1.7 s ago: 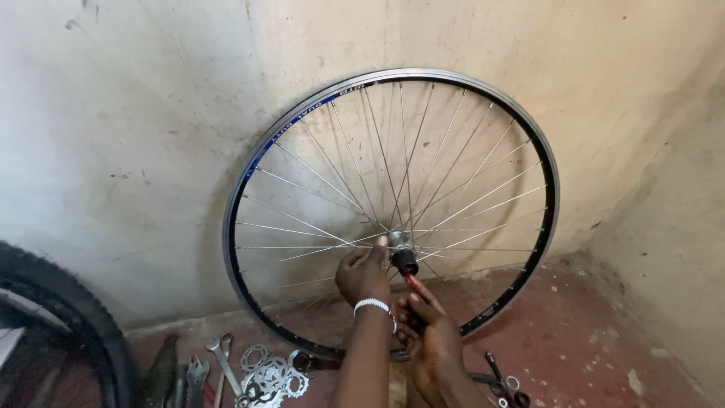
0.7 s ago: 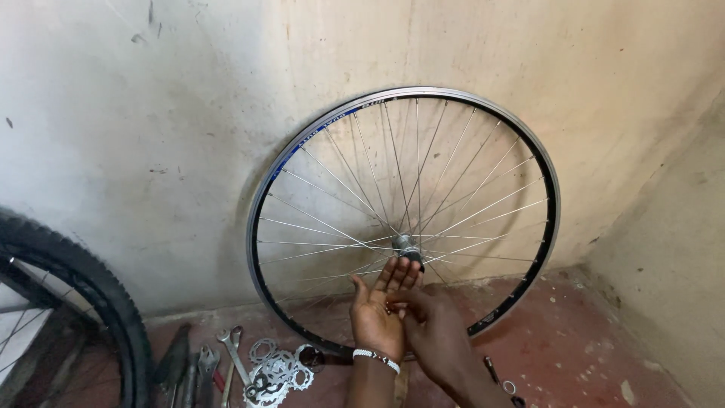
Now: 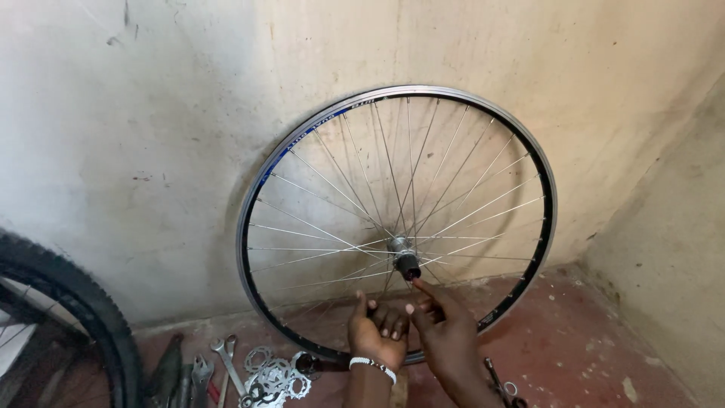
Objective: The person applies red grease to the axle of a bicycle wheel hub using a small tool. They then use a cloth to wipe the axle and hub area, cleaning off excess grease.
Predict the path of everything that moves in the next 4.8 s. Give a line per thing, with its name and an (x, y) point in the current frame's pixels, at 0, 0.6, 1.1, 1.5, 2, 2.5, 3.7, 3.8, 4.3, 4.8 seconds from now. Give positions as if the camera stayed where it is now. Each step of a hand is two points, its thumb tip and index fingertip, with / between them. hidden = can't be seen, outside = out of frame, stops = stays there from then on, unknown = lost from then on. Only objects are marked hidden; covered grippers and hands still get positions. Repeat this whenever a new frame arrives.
yellowish jar of red grease: (400, 390) (400, 390) (400, 390) (382, 385) (414, 362) (415, 357) (382, 336) (386, 332) (392, 331) (405, 366)
left hand: (355, 294)/(369, 307) (394, 265)/(392, 282) (375, 270)/(386, 278) (349, 355)/(357, 367) (386, 368)/(394, 380) (374, 367)/(391, 383) (345, 329)/(383, 348) (351, 326)/(383, 337) (355, 326)/(375, 329) (366, 348)/(389, 365)
right hand: (413, 315)/(415, 284) (416, 326)/(423, 272) (419, 322)/(414, 279) (406, 379)/(417, 350) (419, 369)/(439, 373) (407, 360)/(442, 351) (395, 381)/(393, 363) (399, 393)/(401, 373) (397, 373)/(382, 361) (424, 390)/(416, 366)

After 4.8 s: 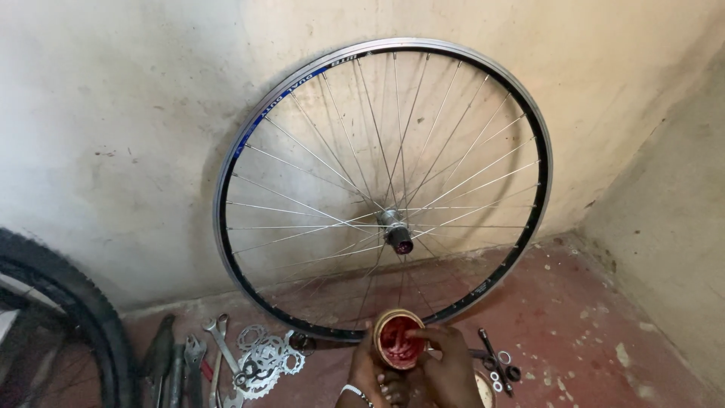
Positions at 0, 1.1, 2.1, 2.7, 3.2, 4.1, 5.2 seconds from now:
yellowish jar of red grease: (400, 339) (401, 356) stops
small steel ball bearings: hidden (367, 333) (390, 311) (399, 323) hidden hidden hidden
left hand: (360, 322)/(385, 338) (352, 299)/(365, 293) (334, 269)/(399, 250) (348, 280)/(406, 264) (348, 278)/(363, 280) (386, 234)/(389, 235) (389, 224)/(381, 233)
right hand: (420, 361)/(411, 338) (421, 354)/(420, 332) (422, 332)/(402, 304) (414, 326)/(422, 308) (424, 297)/(424, 266) (425, 274)/(429, 252) (408, 284)/(412, 244)

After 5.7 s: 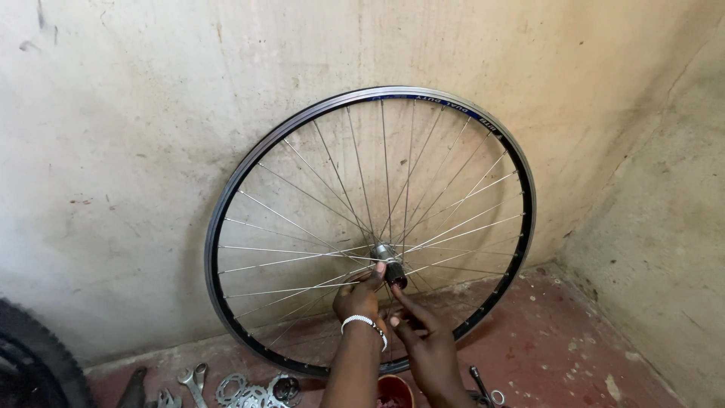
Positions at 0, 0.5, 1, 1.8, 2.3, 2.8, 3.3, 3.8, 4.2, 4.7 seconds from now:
left hand: (378, 265)/(370, 274) (330, 294)/(365, 287) (323, 303)/(377, 287) (346, 292)/(375, 304) (384, 282)/(382, 280) (387, 274)/(373, 283) (393, 272)/(382, 284) (396, 276)/(387, 280) (394, 269)/(383, 275) (355, 282)/(370, 279)
right hand: (393, 324)/(394, 289) (407, 339)/(403, 322) (401, 351)/(384, 331) (406, 329)/(411, 312) (411, 327)/(413, 298) (411, 333)/(417, 287) (407, 339)/(419, 284) (414, 347)/(422, 284) (404, 333)/(414, 286) (418, 337)/(414, 311)

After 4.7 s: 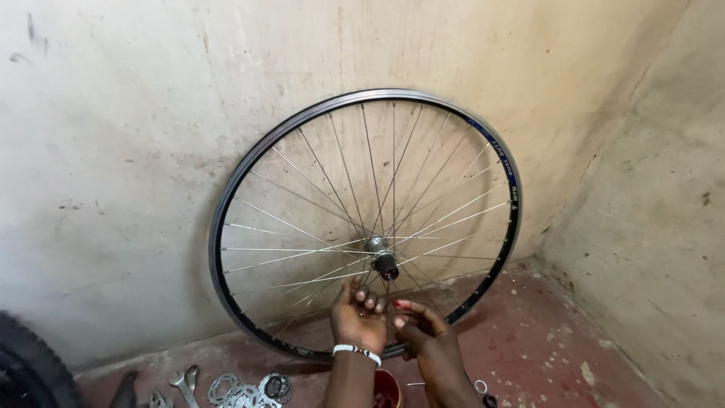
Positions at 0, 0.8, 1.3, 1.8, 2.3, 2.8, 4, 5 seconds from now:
small steel ball bearings: (362, 316) (372, 329) (385, 321) (396, 314) (407, 290) hidden hidden hidden
left hand: (341, 281)/(355, 278) (320, 296)/(371, 278) (334, 302)/(362, 299) (337, 286)/(339, 278) (351, 272)/(341, 276) (354, 268)/(347, 266) stops
right hand: (401, 330)/(397, 306) (397, 352)/(377, 331) (392, 337)/(395, 331) (400, 334)/(399, 320) (407, 333)/(411, 293) (401, 329)/(414, 282) (401, 305)/(403, 283) (406, 291)/(402, 276)

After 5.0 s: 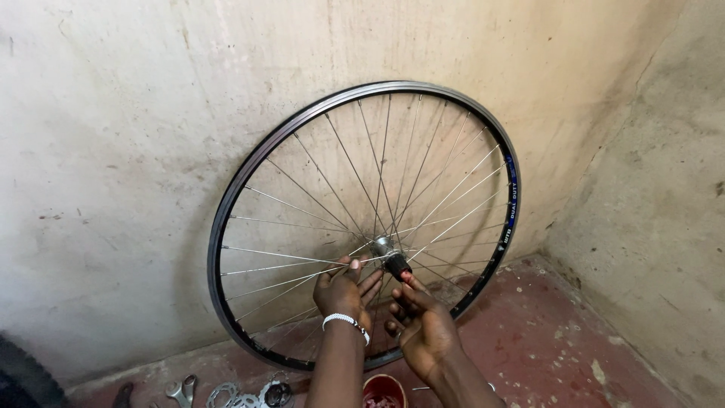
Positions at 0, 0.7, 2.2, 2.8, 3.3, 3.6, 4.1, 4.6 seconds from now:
left hand: (350, 264)/(344, 262) (351, 266)/(344, 262) (351, 265)/(342, 261) (350, 264)/(343, 261) (348, 267)/(341, 263) (350, 263)/(342, 261) (355, 267)/(348, 264) (337, 328)/(344, 320)
right hand: (408, 288)/(403, 273) (407, 300)/(404, 281) (397, 300)/(399, 275) (374, 306)/(399, 274) (392, 313)/(405, 277) (385, 325)/(404, 277) (401, 303)/(407, 275) (410, 332)/(401, 321)

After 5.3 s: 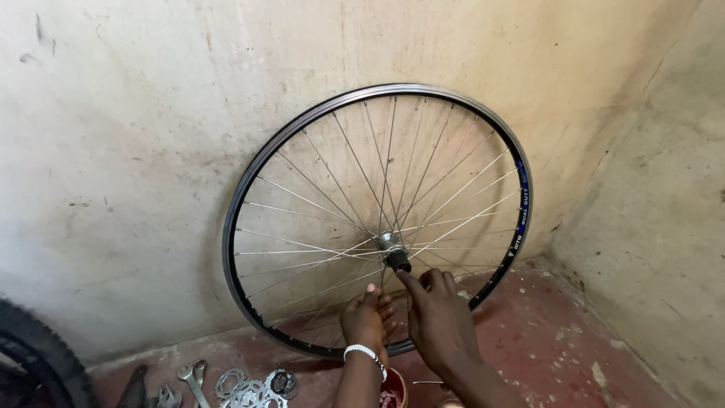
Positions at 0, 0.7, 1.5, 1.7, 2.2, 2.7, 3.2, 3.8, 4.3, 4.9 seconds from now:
yellowish jar of red grease: (393, 388) (393, 388) (393, 388) (379, 395) (428, 394) hidden hidden hidden hidden hidden
left hand: (371, 288)/(380, 293) (371, 297)/(380, 300) (334, 348)/(332, 370) (350, 371)/(361, 379) (379, 337)/(392, 340) (436, 217)/(451, 253) (421, 218)/(420, 223) (349, 192)/(378, 227) (374, 204)/(401, 226) (370, 190)/(399, 220)
right hand: (417, 302)/(401, 271) (418, 293)/(398, 263) (416, 372)/(410, 353) (406, 387)/(400, 375) (447, 386)/(426, 345) (500, 377)/(496, 348) (431, 391)/(430, 394) (461, 388)/(455, 394) (395, 405)/outside (404, 362)/(395, 339)

